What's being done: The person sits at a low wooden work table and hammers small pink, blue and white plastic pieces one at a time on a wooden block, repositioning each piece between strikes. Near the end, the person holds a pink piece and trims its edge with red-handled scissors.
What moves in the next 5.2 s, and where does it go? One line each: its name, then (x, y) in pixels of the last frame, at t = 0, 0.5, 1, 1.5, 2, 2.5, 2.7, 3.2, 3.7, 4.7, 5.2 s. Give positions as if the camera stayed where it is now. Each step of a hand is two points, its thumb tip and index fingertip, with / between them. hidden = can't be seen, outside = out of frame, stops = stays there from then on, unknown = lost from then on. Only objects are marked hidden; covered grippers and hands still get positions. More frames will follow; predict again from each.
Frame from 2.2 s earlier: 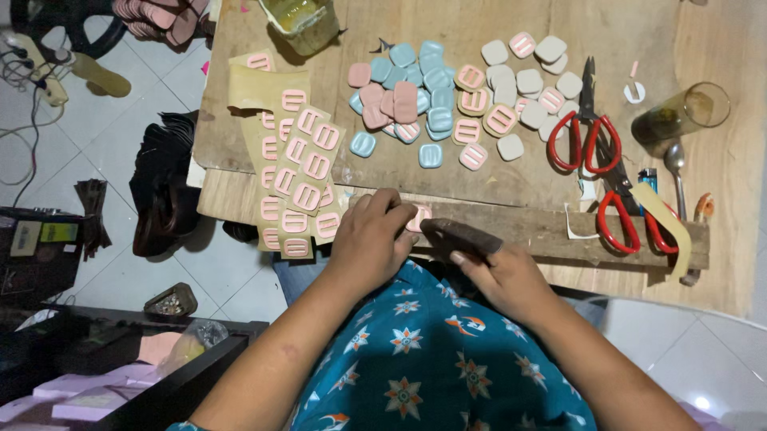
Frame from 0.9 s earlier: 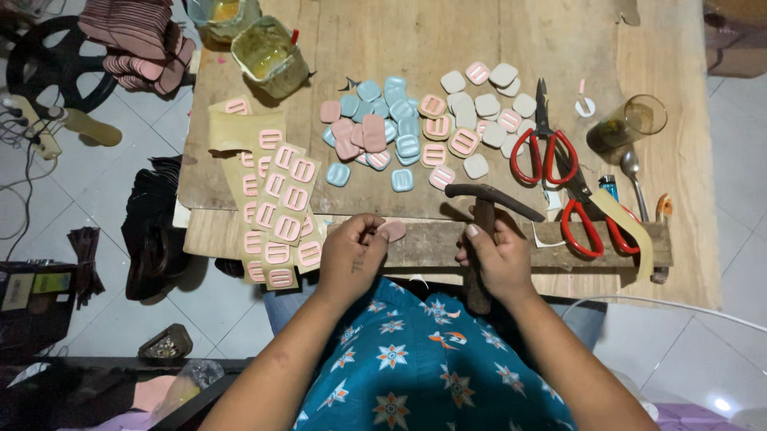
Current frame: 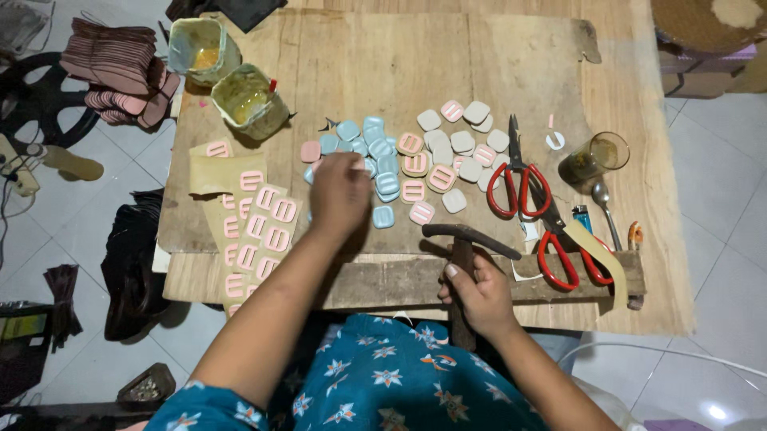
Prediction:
hammer with wooden handle: (463, 268) (458, 270) (461, 266) (442, 242) (430, 237) (403, 254) (401, 241) (301, 204) (322, 206) stops
pink square buckle piece: (410, 144) (401, 156) (392, 168) (382, 245) (333, 273) (326, 276) (327, 273) (325, 276) stops
pink square buckle piece: (415, 164) (415, 164) (410, 176) (401, 248) (397, 230) (397, 230) hidden hidden hidden hidden hidden
left hand: (365, 167)/(359, 151) (411, 148)/(426, 113) (397, 165)/(387, 152) (377, 245)/(373, 240) (328, 269)/(330, 266) (328, 269)/(329, 266) (330, 265)/(329, 262) (328, 262)/(324, 263) (327, 263)/(325, 258) (327, 264)/(321, 269) (330, 269)/(324, 268)
right hand: (448, 263)/(442, 251) (442, 266)/(438, 265) (445, 258)/(440, 255) (409, 259)/(418, 220) (424, 255)/(431, 209) (424, 276)/(399, 247) (387, 266)/(391, 245) (319, 241)/(337, 216) (338, 252)/(356, 229) (329, 255)/(338, 225) (338, 259)/(350, 231)

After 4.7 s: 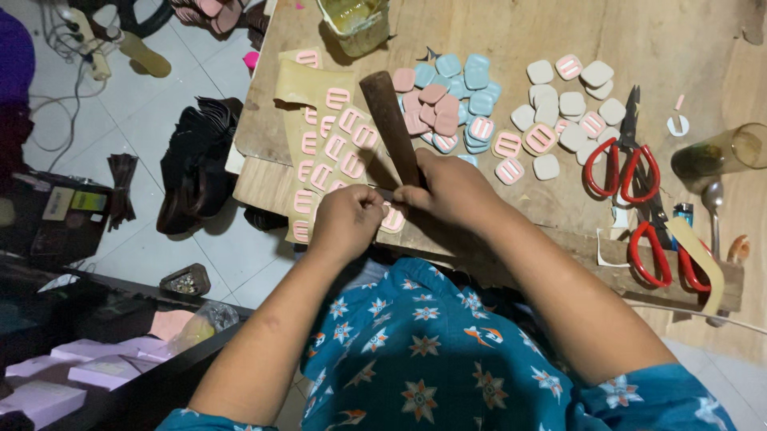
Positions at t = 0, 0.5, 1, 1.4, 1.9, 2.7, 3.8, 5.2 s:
hammer with wooden handle: (398, 144) (397, 148) (397, 154) (400, 160) (408, 157) (404, 151) (399, 148) (396, 156)
right hand: (395, 196)/(408, 168) (402, 202)/(419, 177) (409, 206)/(429, 182) (409, 211)/(423, 186) (411, 209)/(423, 178) (406, 205)/(423, 177) (404, 206)/(420, 179) (410, 211)/(430, 184)

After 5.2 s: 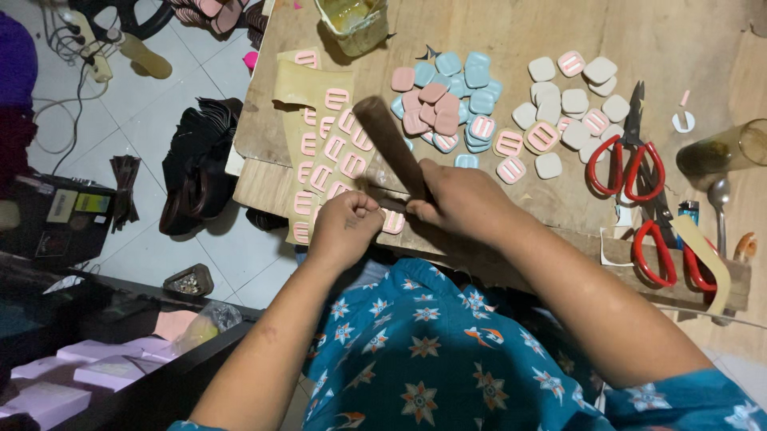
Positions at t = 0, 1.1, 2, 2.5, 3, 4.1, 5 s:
hammer with wooden handle: (397, 156) (403, 156) (411, 164) (418, 163) (411, 153) (397, 153) (548, 201)
left hand: (385, 210)/(381, 212) (389, 210)/(384, 212) (382, 210)/(378, 208) (387, 209)/(386, 211) (385, 211)/(384, 212) (390, 219)/(383, 216) (399, 222)/(388, 215)
right hand: (411, 211)/(431, 184) (410, 214)/(420, 183) (414, 215)/(432, 193) (412, 215)/(434, 190) (409, 212)/(425, 184) (406, 210)/(422, 183) (500, 214)/(506, 196)

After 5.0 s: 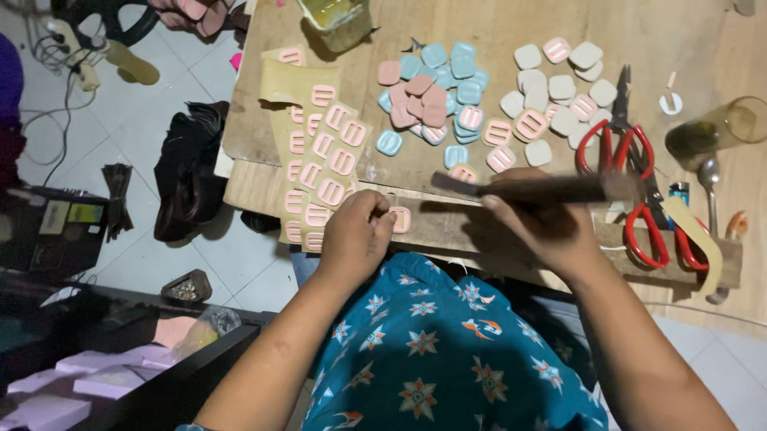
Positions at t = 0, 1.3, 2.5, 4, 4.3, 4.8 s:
hammer with wooden handle: (539, 189) (482, 233) (504, 239) (525, 239) (518, 243) (543, 218)
pink square buckle piece: (398, 219) (426, 219) (431, 222) (436, 211) (442, 216) (432, 134)
left hand: (392, 217)/(381, 211) (427, 239)/(423, 227) (432, 244)/(421, 228) (427, 211)/(429, 199) (433, 212)/(437, 209) (426, 127)/(419, 120)
right hand: (492, 204)/(497, 186) (471, 245)/(473, 232) (492, 247)/(485, 232) (523, 223)/(510, 215) (518, 228)/(502, 219) (534, 203)/(538, 189)

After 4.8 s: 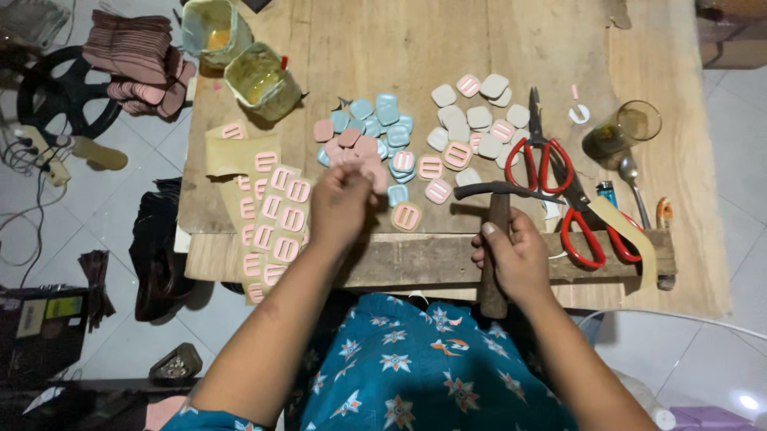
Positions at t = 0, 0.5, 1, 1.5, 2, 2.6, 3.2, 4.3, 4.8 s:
hammer with wooden handle: (497, 233) (498, 236) (498, 235) (447, 278) (420, 242) (330, 188) (343, 194) (334, 203) (340, 205)
pink square buckle piece: (374, 177) (388, 138) stops
pink square buckle piece: (405, 217) (408, 218) (381, 211) (336, 261) (341, 256) (337, 262) stops
left hand: (371, 171)/(365, 165) (403, 228)/(413, 197) (382, 216)/(374, 206) (333, 261)/(337, 256) (345, 248)/(343, 247) (345, 247)/(337, 246) (342, 252)/(338, 255) stops
right hand: (485, 221)/(488, 207) (486, 227)/(489, 210) (487, 227)/(491, 205) (462, 270)/(435, 269) (412, 265)/(418, 250) (355, 239)/(369, 210) (362, 248)/(377, 216) (364, 248)/(377, 217) (365, 252)/(377, 226)

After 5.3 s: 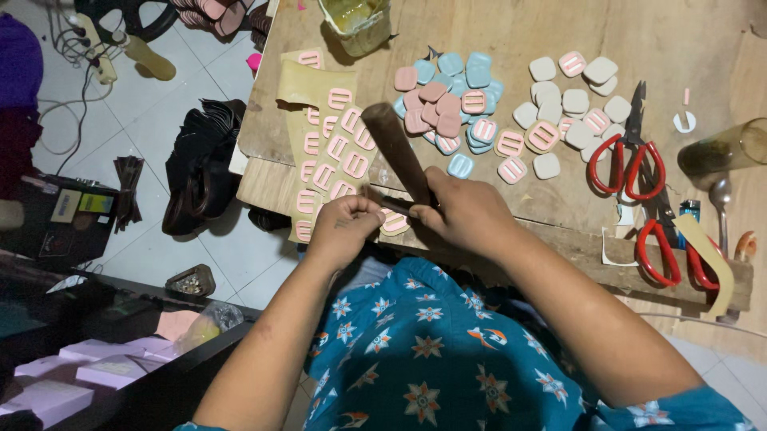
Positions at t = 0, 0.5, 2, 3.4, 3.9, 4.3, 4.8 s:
hammer with wooden handle: (401, 159) (413, 150) (410, 150) (405, 149) (401, 152) (403, 157) (418, 172)
left hand: (393, 204)/(390, 206) (386, 204)/(383, 205) (388, 210)/(384, 211) (389, 212)/(386, 209) (385, 217)/(382, 217) (388, 214)/(383, 217) (384, 207)/(382, 202)

